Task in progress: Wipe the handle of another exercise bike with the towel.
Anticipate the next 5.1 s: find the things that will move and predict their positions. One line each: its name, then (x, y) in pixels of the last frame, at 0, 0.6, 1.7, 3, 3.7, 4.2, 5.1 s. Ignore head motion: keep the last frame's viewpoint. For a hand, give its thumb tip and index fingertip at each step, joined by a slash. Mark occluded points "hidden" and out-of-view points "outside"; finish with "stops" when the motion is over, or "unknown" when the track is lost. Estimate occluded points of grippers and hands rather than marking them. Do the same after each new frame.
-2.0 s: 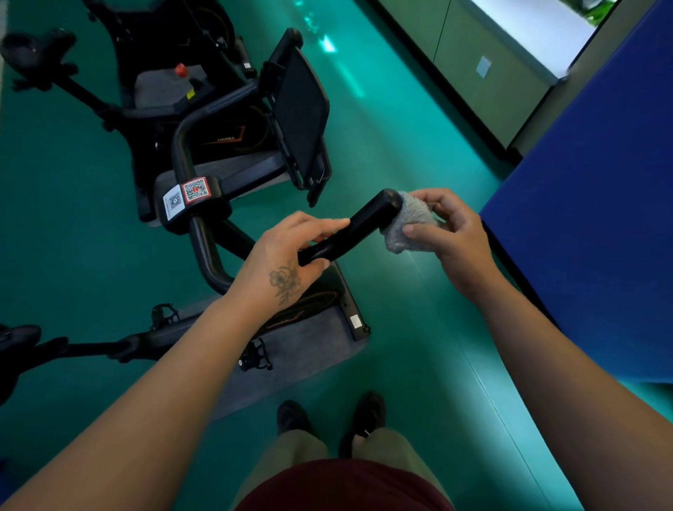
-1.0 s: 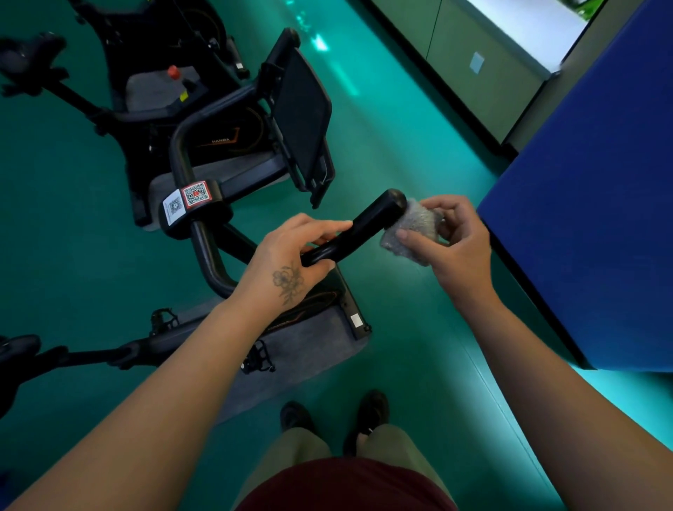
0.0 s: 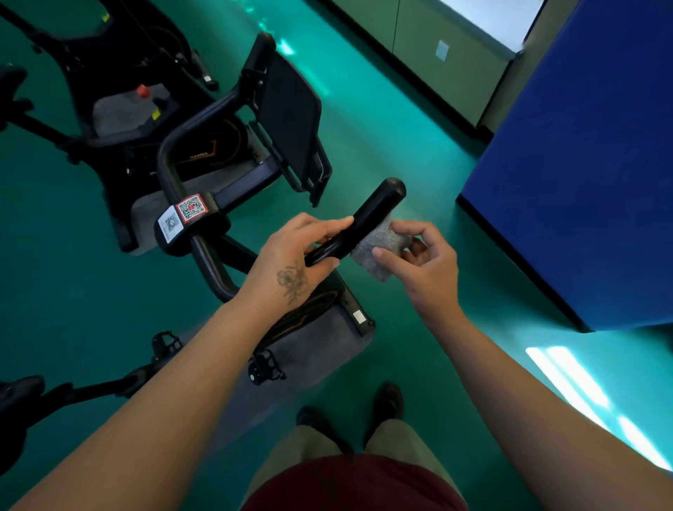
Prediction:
small grey towel: (380, 249) (383, 244) (389, 232) (365, 254) (359, 264) (364, 261) (331, 286)
left hand: (335, 260)/(348, 215) (328, 265)/(341, 230) (311, 279)/(317, 248) (292, 289)/(297, 260) (291, 290)/(297, 261) stops
right hand: (376, 251)/(393, 231) (373, 249)/(398, 231) (385, 237)/(408, 223) (362, 251)/(383, 244) (352, 267)/(372, 254) (361, 262)/(384, 251) (324, 287)/(346, 274)

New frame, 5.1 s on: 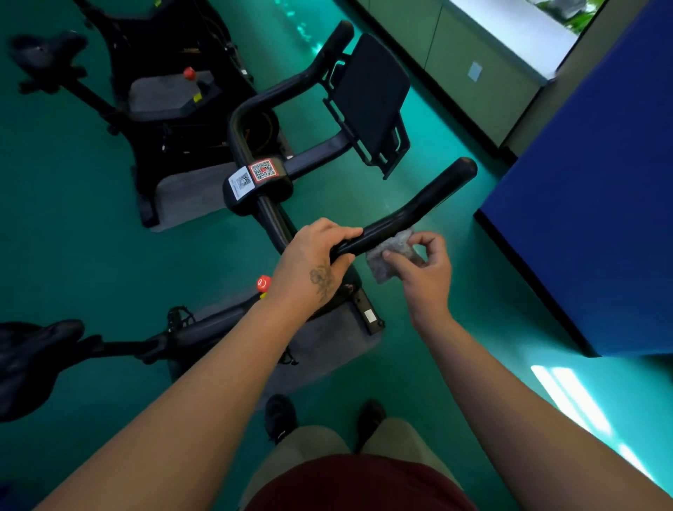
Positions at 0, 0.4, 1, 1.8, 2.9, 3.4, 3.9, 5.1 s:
small grey towel: (391, 255) (413, 243) (398, 254) (370, 263) (362, 271) (318, 289) (306, 294) (286, 300)
left hand: (350, 253)/(359, 227) (351, 254)/(359, 227) (337, 263)/(345, 236) (327, 262)/(328, 242) (315, 266)/(322, 246) (313, 266)/(320, 248) (307, 311)/(297, 281) (307, 311)/(281, 288)
right hand: (384, 256)/(407, 245) (408, 244)/(433, 237) (392, 252)/(416, 245) (363, 263)/(386, 256) (359, 272)/(381, 268) (315, 289)/(335, 287) (306, 296)/(331, 299) (312, 296)/(306, 299)

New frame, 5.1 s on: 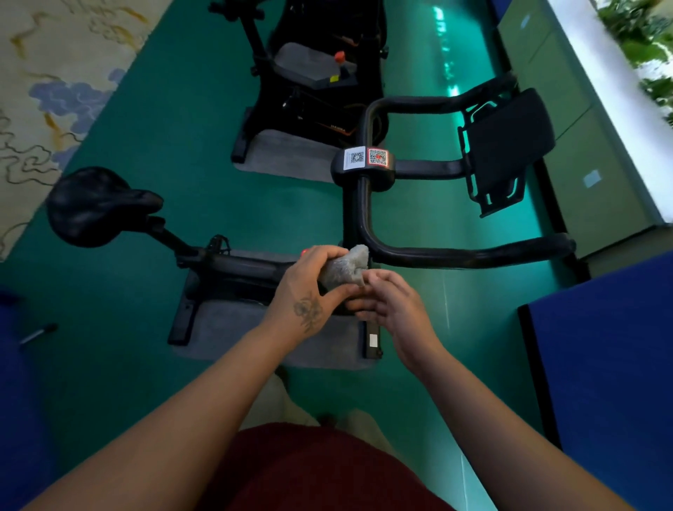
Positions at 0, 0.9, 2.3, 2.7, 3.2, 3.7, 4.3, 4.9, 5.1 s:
small grey towel: (345, 269) (339, 232) (344, 238) (339, 199) (339, 222) (350, 255) (345, 244) (340, 214) (364, 209)
left hand: (356, 287)/(346, 257) (349, 251)/(344, 228) (353, 250)/(347, 231) (349, 210)/(341, 191) (348, 231)/(343, 213) (356, 262)/(352, 244) (348, 253)/(335, 239) (350, 226)/(342, 194) (368, 221)/(362, 185)
right hand: (368, 278)/(359, 278) (401, 260)/(405, 245) (403, 263)/(411, 250) (403, 262)/(411, 250) (402, 262)/(411, 251) (402, 262)/(411, 249) (402, 262)/(411, 250) (396, 242)/(404, 213) (384, 232)/(395, 191)

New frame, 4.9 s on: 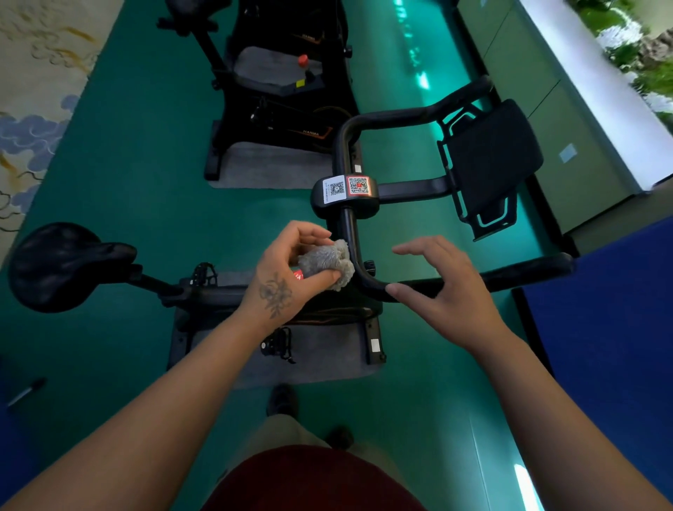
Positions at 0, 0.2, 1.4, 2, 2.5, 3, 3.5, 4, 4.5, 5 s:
small grey towel: (327, 262) (352, 256) (376, 228) (374, 252) (378, 255) (375, 255) (375, 259) (383, 266) (396, 268) (412, 266)
left hand: (340, 274)/(326, 241) (358, 269)/(347, 230) (364, 276)/(349, 220) (365, 277)/(349, 221) (367, 277)/(347, 221) (375, 284)/(346, 224) (381, 289)/(345, 222) (391, 290)/(343, 225) (406, 286)/(346, 225) (407, 285)/(344, 227)
right hand: (391, 286)/(395, 254) (377, 282)/(383, 235) (368, 236)/(386, 220) (370, 260)/(373, 238) (378, 265)/(379, 243) (377, 262)/(376, 243) (383, 264)/(370, 244) (398, 273)/(377, 261) (408, 270)/(389, 267) (421, 268)/(403, 263)

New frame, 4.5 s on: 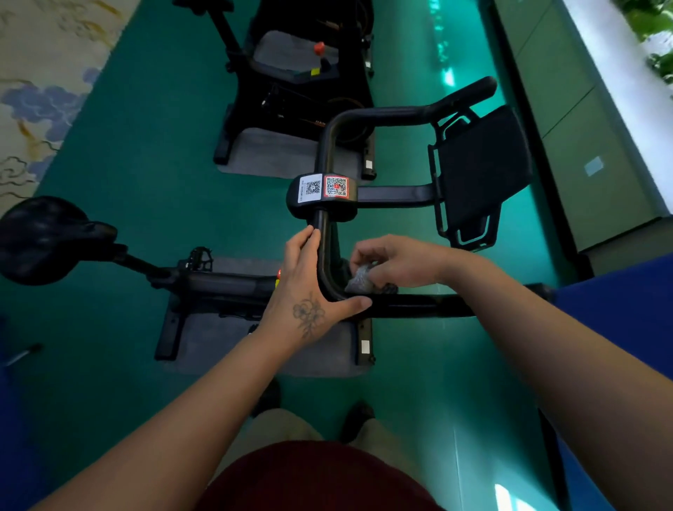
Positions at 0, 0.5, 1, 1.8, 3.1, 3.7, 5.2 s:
small grey towel: (362, 279) (379, 279) (377, 275) (397, 276) (426, 277) (438, 279) (521, 263)
left hand: (369, 300)/(316, 228) (369, 300)/(314, 229) (375, 288)/(362, 247) (390, 294)/(397, 266) (417, 298)/(422, 275) (426, 300)/(430, 273) (447, 306)/(447, 291)
right hand: (374, 283)/(355, 278) (389, 282)/(369, 275) (381, 285)/(374, 259) (484, 302)/(471, 273) (514, 312)/(511, 285) (514, 311)/(511, 283) (532, 278)/(510, 257)

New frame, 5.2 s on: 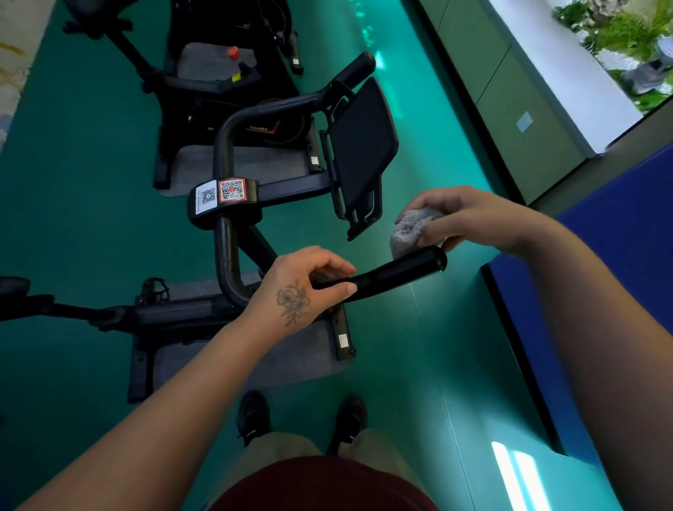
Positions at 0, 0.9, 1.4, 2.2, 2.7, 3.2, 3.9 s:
small grey towel: (413, 230) (403, 237) (463, 245) (456, 240) (482, 265) (444, 240) (412, 235)
left hand: (354, 287)/(352, 272) (353, 287)/(353, 276) (353, 286)/(353, 277) (353, 287)/(352, 278) (354, 283)/(354, 271) (438, 251)/(404, 223) (370, 245)/(380, 211)
right hand: (423, 243)/(405, 226) (404, 252)/(396, 235) (452, 271)/(466, 238) (447, 252)/(464, 233) (466, 274)/(488, 255) (423, 276)/(451, 220) (444, 234)/(444, 199)

